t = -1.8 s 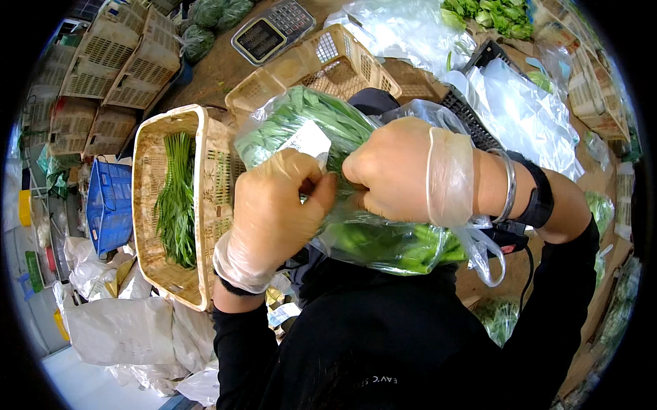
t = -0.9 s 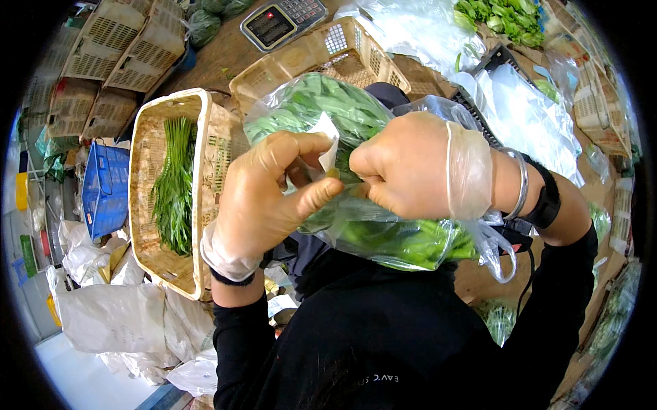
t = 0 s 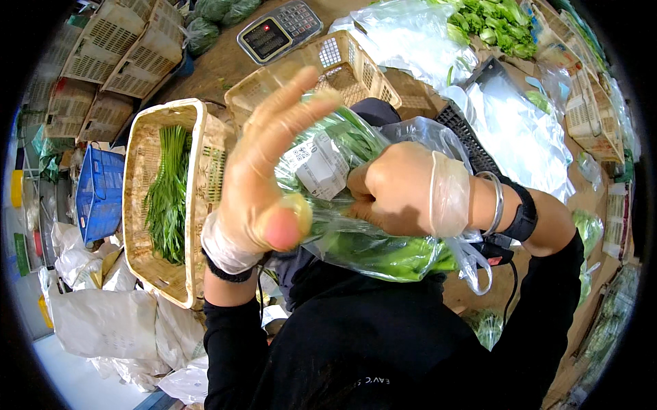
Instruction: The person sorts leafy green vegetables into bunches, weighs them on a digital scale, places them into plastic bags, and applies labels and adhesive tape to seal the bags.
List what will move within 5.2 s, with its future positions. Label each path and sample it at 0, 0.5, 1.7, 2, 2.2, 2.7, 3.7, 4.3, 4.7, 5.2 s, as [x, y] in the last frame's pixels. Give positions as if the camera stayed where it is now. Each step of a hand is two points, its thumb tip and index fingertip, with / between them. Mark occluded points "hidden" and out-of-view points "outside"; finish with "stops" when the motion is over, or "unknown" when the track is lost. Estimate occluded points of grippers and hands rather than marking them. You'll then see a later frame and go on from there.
clear plastic bag: [359, 200] [327, 200] [344, 189] [334, 201] [326, 194] [314, 178] [314, 182] [319, 178] [315, 179] [322, 179]
bunch of leafy water spinach: [349, 195] [317, 202] [335, 186] [324, 198] [319, 191] [305, 177] [305, 182] [313, 179] [309, 180] [315, 179]
white printed label: [318, 164] [307, 161] [413, 183] [389, 210] [371, 190] [344, 164] [346, 163] [363, 156] [360, 165] [367, 159]
left hand: [283, 248]/[327, 97] [300, 227]/[297, 221] [380, 210]/[377, 205] [350, 235]/[354, 234] [338, 221]/[345, 223] [343, 209]/[343, 202] [358, 215]/[356, 204] [367, 215]/[354, 206] [366, 213]/[361, 208] [367, 214]/[362, 206]
right hand: [357, 211]/[380, 201] [358, 198]/[328, 185] [406, 289]/[409, 221] [391, 287]/[409, 256] [382, 236]/[377, 201] [357, 208]/[335, 188] [365, 208]/[342, 183] [374, 186]/[362, 182] [374, 185]/[361, 169] [376, 190]/[369, 185]

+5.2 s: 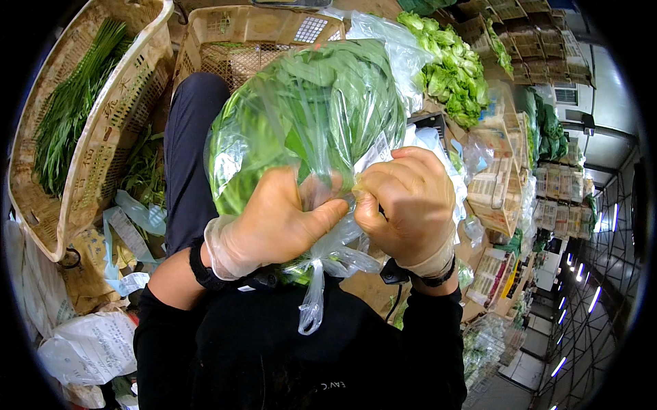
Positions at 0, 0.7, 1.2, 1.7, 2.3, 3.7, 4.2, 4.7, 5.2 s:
clear plastic bag: [306, 152] [317, 151] [331, 147] [299, 148] [325, 267] [266, 225] [268, 219] [276, 213] [282, 192]
bunch of leafy water spinach: [298, 149] [309, 146] [325, 140] [297, 147] [318, 267] [259, 226] [268, 219] [273, 220] [279, 198]
white printed label: [374, 156] [384, 153] [370, 104] [292, 97] [376, 173] [335, 128] [343, 145] [300, 117] [273, 108]
left hand: [345, 208]/[336, 197] [351, 209]/[339, 203] [342, 140]/[342, 137] [305, 224]/[303, 207] [272, 289]/[286, 274] [184, 298]/[170, 289] [107, 212]/[115, 197] [228, 271]/[230, 260] [264, 278]/[254, 259]
right hand: [365, 188]/[367, 182] [374, 176]/[380, 163] [369, 222]/[383, 202] [335, 222]/[319, 227] [333, 259]/[318, 241] [301, 204]/[300, 201] [306, 235]/[300, 234] [290, 239]/[295, 233] [301, 254]/[283, 239]

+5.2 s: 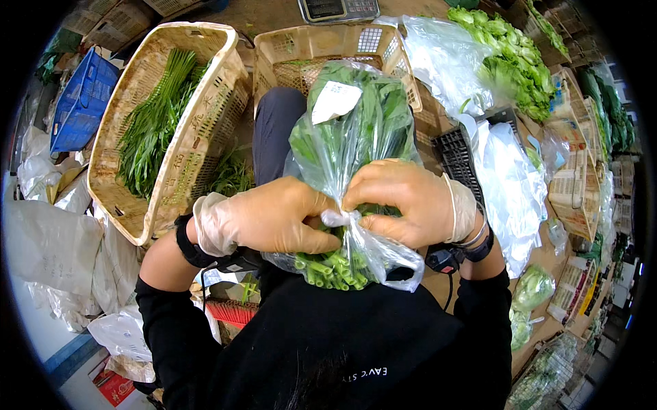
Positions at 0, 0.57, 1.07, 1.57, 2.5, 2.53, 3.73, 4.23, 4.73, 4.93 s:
clear plastic bag: [351, 169] [346, 160] [338, 162] [322, 146] [337, 175] [335, 171] [546, 243] [468, 179] [456, 155] [466, 144]
bunch of leafy water spinach: [349, 174] [346, 163] [342, 157] [328, 150] [338, 150] [336, 154] [522, 237] [462, 180] [449, 163] [460, 147]
white printed label: [336, 101] [326, 88] [314, 89] [296, 33] hidden hidden hidden hidden hidden hidden
left hand: [334, 245]/[328, 232] [318, 200]/[316, 195] [261, 219]/[255, 219] [197, 276]/[203, 269] [261, 356]/[290, 359] [255, 330]/[279, 327] [568, 221]/[555, 205] [356, 85]/[365, 79] [386, 186]/[396, 180] [401, 149]/[402, 133]
right hand: [369, 223]/[352, 209] [353, 194]/[366, 186] [481, 112]/[482, 98] [464, 71]/[459, 65] [377, 155]/[320, 137] [379, 170]/[325, 149] [470, 212]/[516, 155] [386, 149]/[424, 95] [388, 124]/[427, 79] [392, 105]/[430, 61]

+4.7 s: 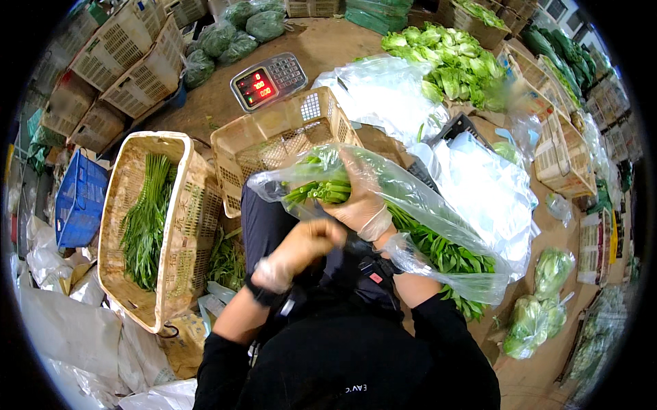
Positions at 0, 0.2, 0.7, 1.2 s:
clear plastic bag: [395, 205] [400, 192] [382, 178] [397, 139]
bunch of leafy water spinach: [390, 215] [395, 197] [362, 180] [372, 163]
left hand: [335, 253]/[343, 247] [348, 214]/[349, 197] [322, 193]/[327, 186] [321, 173]/[325, 161]
right hand: [326, 198]/[345, 146] [324, 181]/[344, 127] [306, 176]/[313, 154] [315, 154]/[315, 140]

